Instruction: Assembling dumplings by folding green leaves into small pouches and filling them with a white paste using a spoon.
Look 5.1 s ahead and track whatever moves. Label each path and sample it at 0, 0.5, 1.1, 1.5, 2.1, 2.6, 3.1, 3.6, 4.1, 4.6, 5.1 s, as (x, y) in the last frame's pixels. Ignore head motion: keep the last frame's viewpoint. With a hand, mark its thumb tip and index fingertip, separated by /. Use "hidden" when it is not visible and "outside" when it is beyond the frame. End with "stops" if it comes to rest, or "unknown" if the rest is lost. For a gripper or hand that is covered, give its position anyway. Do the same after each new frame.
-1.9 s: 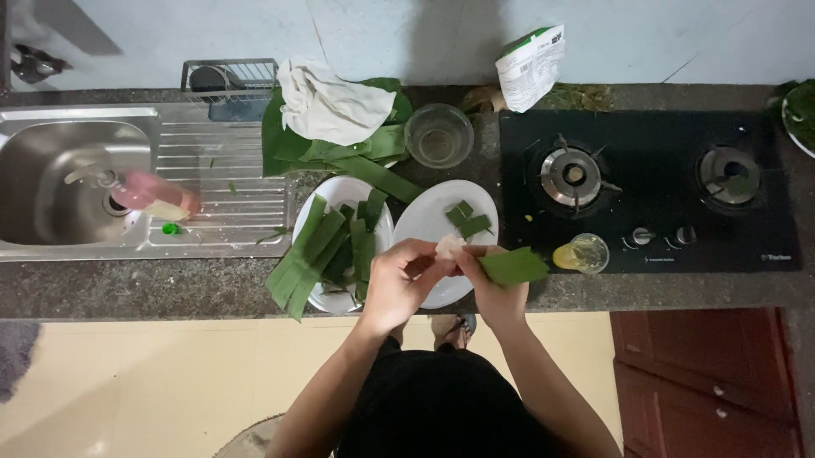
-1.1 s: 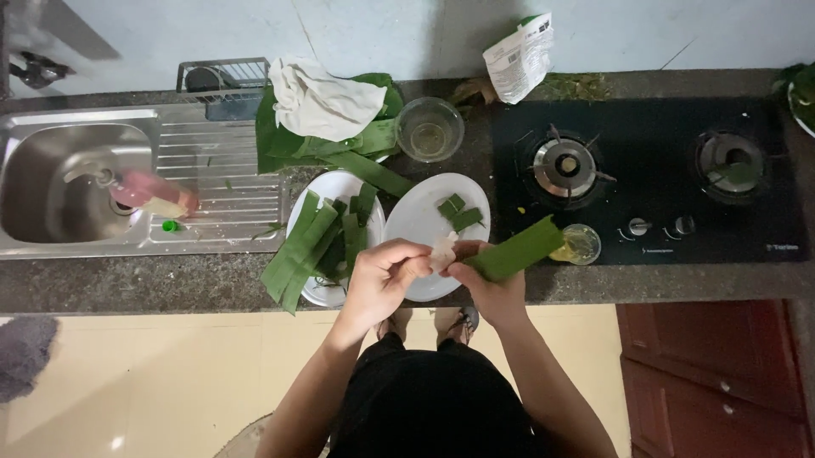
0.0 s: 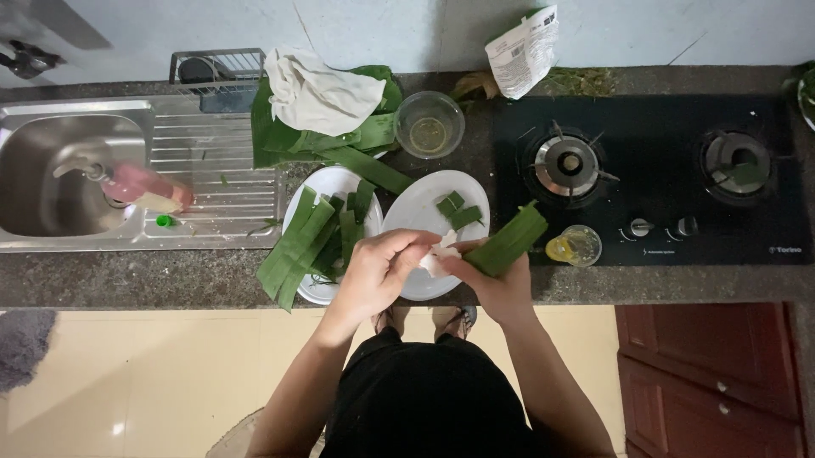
small piece of white dough: (436, 261) (441, 253) (443, 253) (437, 250) (435, 254) (437, 249) (441, 245) (437, 241) (433, 245) (428, 250) (421, 245)
left hand: (427, 246)/(435, 242) (431, 249)/(435, 247) (441, 257)/(435, 244) (430, 247)/(430, 238) (429, 247)/(427, 243) (433, 241)/(432, 241) (437, 240)/(436, 238) (426, 234)/(430, 234) (437, 251)/(433, 232) (425, 248)/(427, 239) (428, 252)/(417, 231)
right hand: (450, 260)/(459, 254) (436, 262)/(449, 253) (438, 259)/(449, 254) (439, 257)/(447, 252) (439, 257)/(448, 254) (443, 251)/(450, 247) (440, 248)/(448, 245) (440, 248)/(446, 235) (440, 260)/(444, 240) (437, 277)/(448, 258) (429, 262)/(441, 260)

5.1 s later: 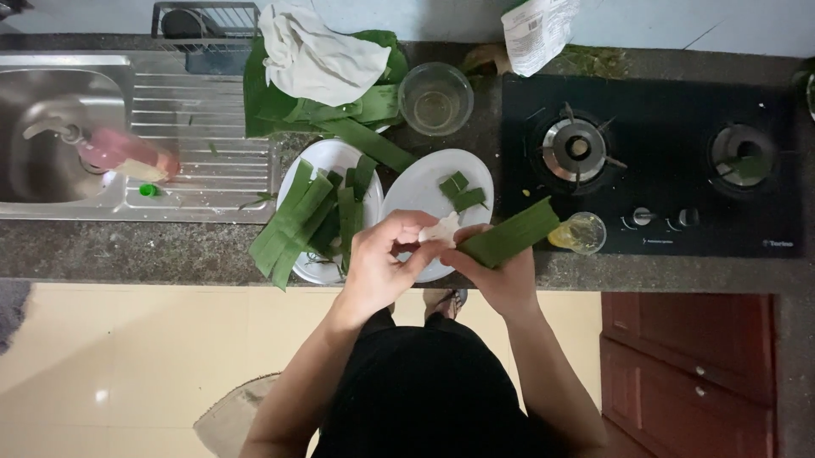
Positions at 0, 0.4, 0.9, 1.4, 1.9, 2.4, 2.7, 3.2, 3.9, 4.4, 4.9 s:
green banana leaf strip: (511, 234) (510, 232) (510, 232) (527, 227) (527, 225) (519, 227) (518, 225) (514, 225) (517, 220) (493, 222) (481, 225)
small piece of white dough: (438, 233) (439, 229) (441, 229) (440, 227) (442, 228) (449, 236) (449, 235) (448, 234) (446, 234) (434, 231) (428, 212)
left hand: (445, 240)/(435, 218) (445, 237)/(431, 217) (448, 231)/(437, 213) (446, 233)/(435, 211) (442, 235)/(432, 219) (438, 233)/(450, 222) (445, 236)/(453, 224) (440, 233)/(451, 229) (435, 226)/(448, 210) (434, 221)/(436, 223) (434, 219)/(426, 195)
right hand: (444, 250)/(456, 249) (439, 256)/(454, 249) (434, 249)/(446, 240) (453, 244)/(461, 236) (459, 239)/(462, 236) (452, 245)/(459, 234) (445, 243)/(455, 232) (445, 240)/(456, 233) (458, 231)/(458, 224) (458, 238)/(449, 248) (467, 230)/(456, 265)

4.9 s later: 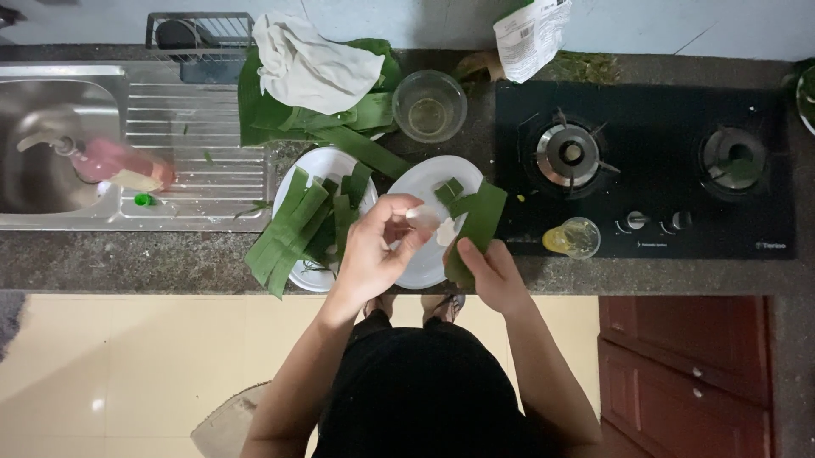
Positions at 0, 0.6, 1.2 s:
green banana leaf strip: (475, 232) (465, 214) (433, 229)
small piece of white dough: (422, 220) (427, 237) (433, 252)
left hand: (427, 227)/(419, 204) (422, 239)/(429, 215) (441, 251)/(445, 227)
right hand: (461, 237)/(451, 271) (452, 222)/(457, 264) (447, 227)/(435, 258)

